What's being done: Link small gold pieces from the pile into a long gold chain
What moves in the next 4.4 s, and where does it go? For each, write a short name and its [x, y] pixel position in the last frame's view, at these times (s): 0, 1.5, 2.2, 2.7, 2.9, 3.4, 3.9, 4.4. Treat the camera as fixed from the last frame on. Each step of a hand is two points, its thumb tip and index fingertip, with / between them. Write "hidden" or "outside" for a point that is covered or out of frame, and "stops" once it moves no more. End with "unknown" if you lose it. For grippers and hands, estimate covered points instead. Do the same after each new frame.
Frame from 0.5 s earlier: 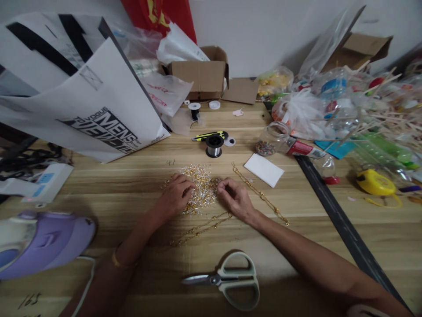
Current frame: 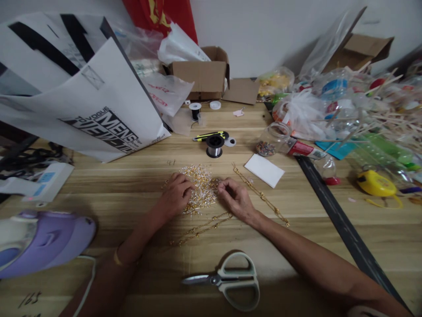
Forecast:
small gold bead: hidden hidden hidden [199, 189] [200, 190] [201, 189] [208, 196] [211, 198]
left hand: [190, 188]/[196, 192] [198, 189]/[196, 193] [198, 187]/[198, 191] [198, 190]/[199, 192] [199, 190]/[200, 193] [200, 189]/[199, 192] [208, 196]/[206, 197] [210, 199]/[209, 198]
right hand: [220, 190]/[219, 193] [220, 190]/[219, 193] [220, 190]/[219, 193] [220, 190]/[219, 193] [219, 190]/[219, 193] [219, 190]/[219, 194] [220, 197]/[218, 199] [218, 202]/[216, 202]

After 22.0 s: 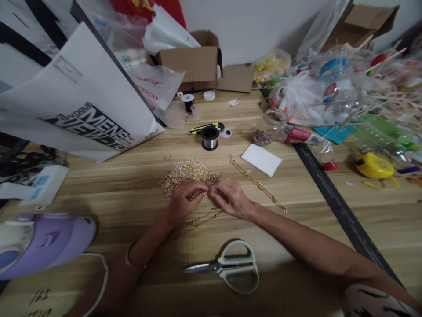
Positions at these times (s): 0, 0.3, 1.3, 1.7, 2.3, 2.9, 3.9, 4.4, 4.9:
left hand: [206, 192]/[208, 192] [208, 193]/[210, 194] [206, 193]/[206, 193] [204, 191]/[206, 192] [205, 192]/[207, 190] [203, 188]/[202, 184] [204, 190]/[205, 186] [205, 193]/[208, 188] [204, 193]/[209, 191]
right hand: [213, 194]/[212, 197] [212, 195]/[212, 197] [211, 194]/[206, 194] [209, 194]/[206, 193] [210, 194]/[207, 194] [212, 192]/[210, 192] [230, 175]/[222, 178] [210, 196]/[206, 195] [211, 196]/[208, 195]

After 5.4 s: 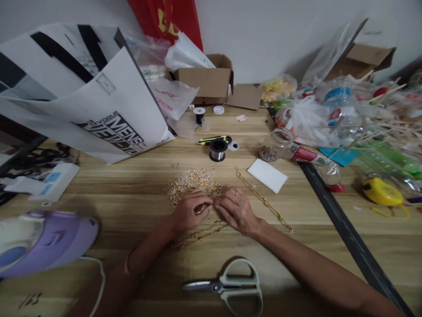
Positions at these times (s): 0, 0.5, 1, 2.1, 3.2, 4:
left hand: [211, 206]/[214, 208] [209, 200]/[210, 204] [194, 186]/[196, 185] [195, 188]/[196, 191] [191, 185]/[193, 184] [188, 182]/[189, 184]

